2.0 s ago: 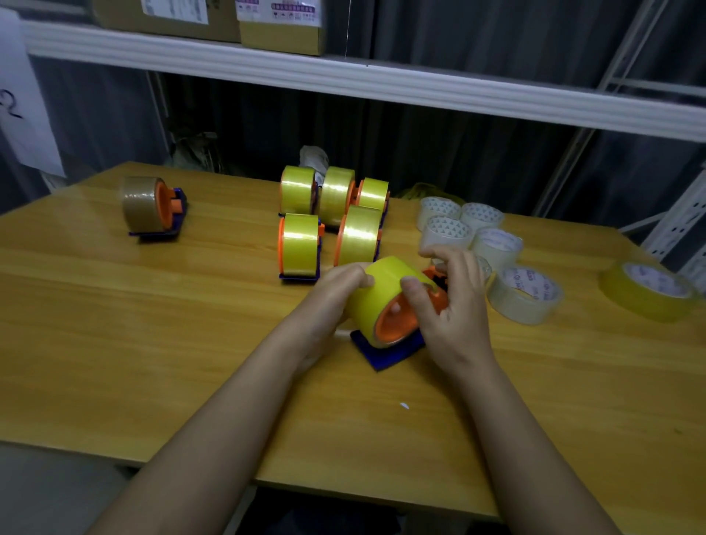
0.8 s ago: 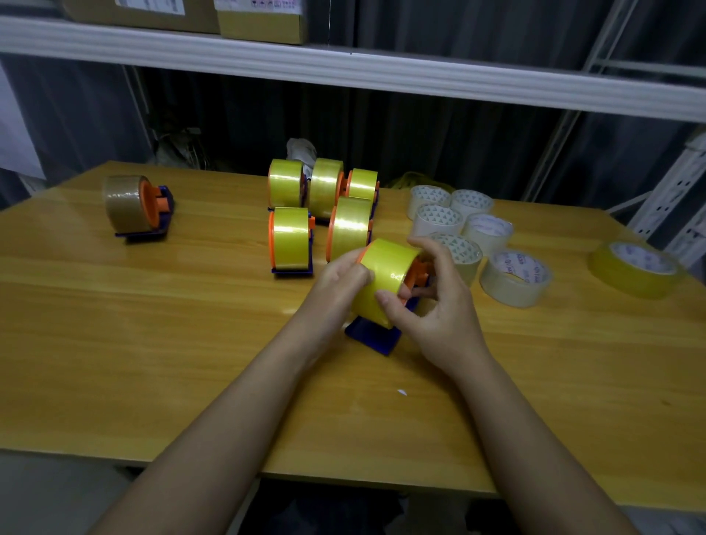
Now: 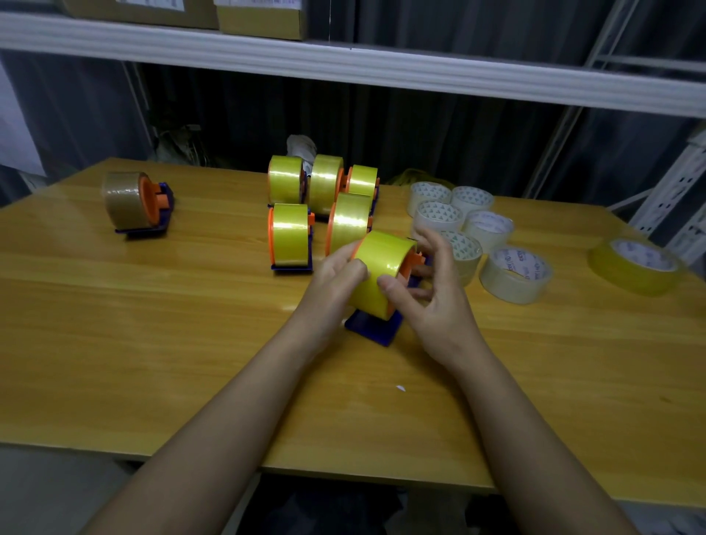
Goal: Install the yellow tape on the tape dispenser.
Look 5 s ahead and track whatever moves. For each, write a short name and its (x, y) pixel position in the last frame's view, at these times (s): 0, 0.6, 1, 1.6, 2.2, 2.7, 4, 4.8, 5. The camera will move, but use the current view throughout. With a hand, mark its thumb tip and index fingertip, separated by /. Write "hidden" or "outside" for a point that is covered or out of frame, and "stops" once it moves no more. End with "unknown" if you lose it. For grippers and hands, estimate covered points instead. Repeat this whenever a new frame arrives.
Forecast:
left hand: (373, 266)/(396, 256) (365, 261)/(393, 247) (366, 259)/(393, 241) (366, 262)/(395, 246) (382, 262)/(402, 256) (391, 274)/(404, 277) (374, 257)/(398, 274) (376, 257)/(397, 278) (369, 255)/(394, 276)
right hand: (382, 280)/(410, 221) (371, 292)/(399, 228) (369, 304)/(394, 230) (370, 306)/(394, 235) (402, 275)/(405, 259) (399, 291)/(408, 271) (406, 274)/(406, 268) (413, 267)/(410, 272) (400, 278)/(401, 269)

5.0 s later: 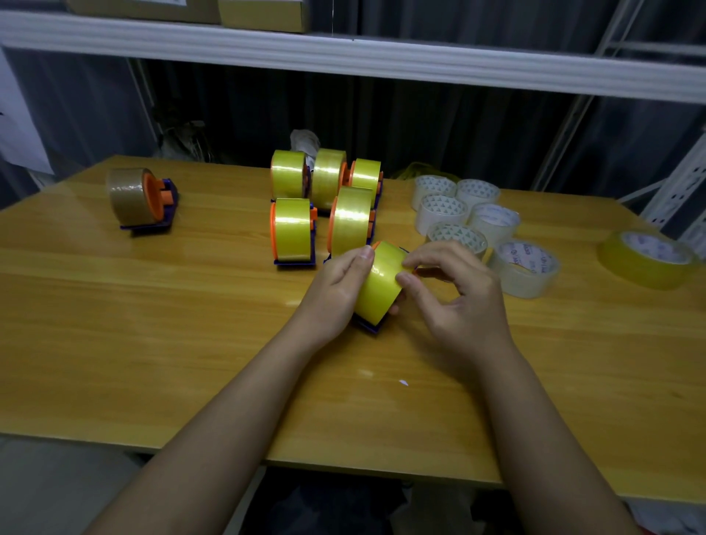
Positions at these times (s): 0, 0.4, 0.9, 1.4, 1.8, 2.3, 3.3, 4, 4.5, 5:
left hand: (371, 249)/(397, 270) (371, 248)/(399, 269) (377, 250)/(400, 271) (379, 249)/(397, 272) (379, 253)/(402, 274) (384, 253)/(402, 279) (391, 245)/(359, 288) (394, 255)/(375, 298) (394, 254)/(373, 297) (384, 248)/(374, 274)
right hand: (402, 272)/(403, 263) (407, 268)/(403, 268) (419, 257)/(414, 264) (396, 271)/(399, 254) (409, 258)/(409, 261) (417, 248)/(416, 251) (426, 253)/(409, 262) (414, 249)/(409, 262) (434, 243)/(428, 251) (420, 241)/(415, 268)

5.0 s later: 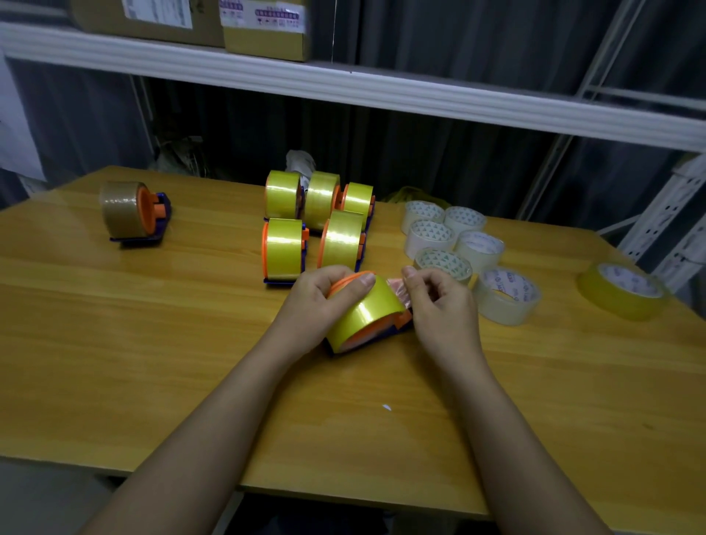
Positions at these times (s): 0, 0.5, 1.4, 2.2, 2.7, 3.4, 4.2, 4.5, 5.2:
left hand: (372, 274)/(362, 298) (363, 263)/(344, 295) (365, 273)/(345, 304) (371, 290)/(375, 298) (376, 284)/(368, 301) (380, 286)/(356, 307) (371, 281)/(352, 301) (364, 271)/(351, 298) (366, 280)/(341, 301)
right hand: (407, 267)/(402, 293) (402, 268)/(407, 296) (408, 273)/(409, 296) (418, 266)/(417, 288) (411, 273)/(417, 293) (420, 268)/(423, 287) (430, 268)/(434, 288) (434, 266)/(435, 285) (438, 267)/(440, 288)

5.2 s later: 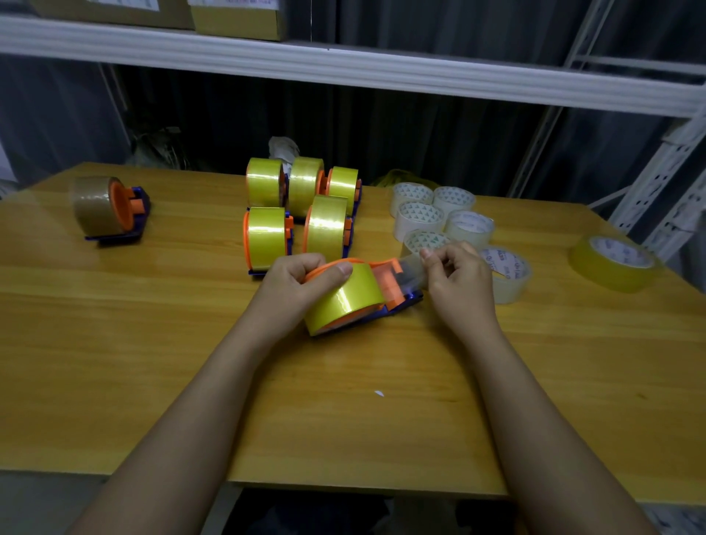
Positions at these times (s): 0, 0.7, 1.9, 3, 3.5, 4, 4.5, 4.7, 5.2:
left hand: (350, 265)/(328, 289) (332, 246)/(308, 281) (346, 257)/(325, 292) (342, 255)/(316, 291) (340, 257)/(314, 294) (340, 257)/(322, 290) (331, 248)/(315, 287) (329, 243)/(315, 283) (340, 250)/(315, 290)

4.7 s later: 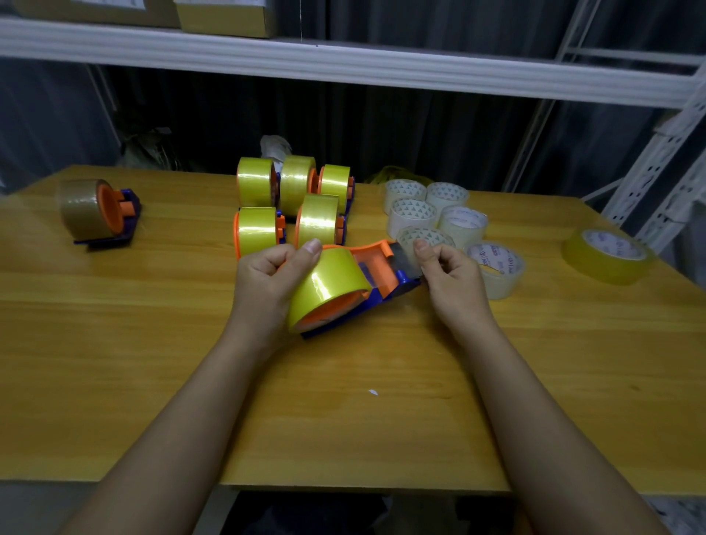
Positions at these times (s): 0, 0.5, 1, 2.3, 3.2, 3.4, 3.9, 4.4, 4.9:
left hand: (318, 242)/(306, 283) (330, 249)/(306, 290) (318, 246)/(331, 267) (345, 263)/(339, 269) (326, 260)/(334, 267) (327, 251)/(334, 260) (315, 237)/(321, 255) (325, 249)/(327, 269) (321, 244)/(325, 265)
right hand: (419, 237)/(417, 271) (422, 237)/(414, 265) (442, 233)/(433, 256) (446, 224)/(434, 248) (464, 224)/(446, 245) (463, 220)/(444, 242) (447, 222)/(440, 235) (458, 222)/(444, 232) (460, 223)/(448, 227)

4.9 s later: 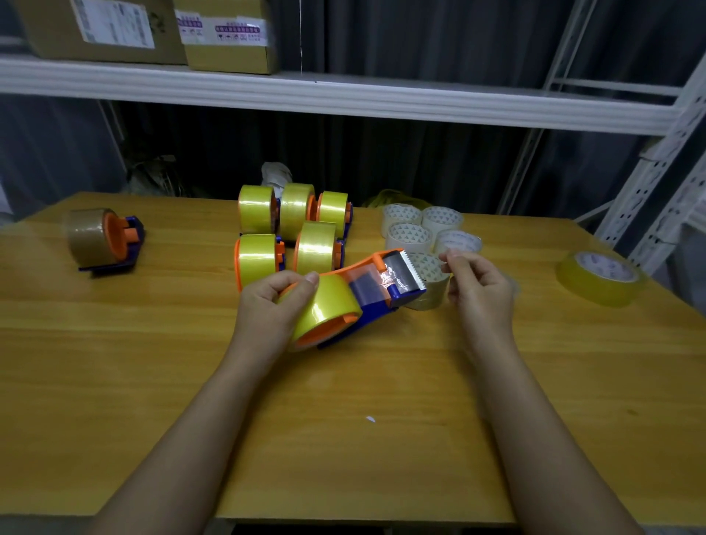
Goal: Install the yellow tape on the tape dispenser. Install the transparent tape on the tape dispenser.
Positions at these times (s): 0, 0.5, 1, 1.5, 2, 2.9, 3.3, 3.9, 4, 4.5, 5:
blue and orange dispenser with yellow tape: (343, 303) (341, 306) (342, 306) (341, 300) (342, 294) (368, 266) (286, 211) (163, 255) (180, 262) (192, 270) (192, 270)
left hand: (317, 272)/(321, 293) (317, 279)/(320, 300) (321, 275)/(323, 295) (316, 261)/(323, 278) (297, 257)/(311, 283) (332, 261)/(343, 255) (257, 223)/(260, 206) (149, 234)/(154, 238) (167, 242)/(169, 245) (159, 231)/(149, 240) (120, 244)/(51, 230)
right hand: (452, 250)/(441, 254) (422, 267)/(420, 267) (423, 269)/(407, 267) (433, 254)/(397, 265) (416, 266)/(405, 247) (373, 273)/(381, 240) (305, 221)/(306, 202) (243, 206)/(245, 193) (250, 207)/(247, 196) (228, 215)/(218, 211) (170, 221)/(160, 221)

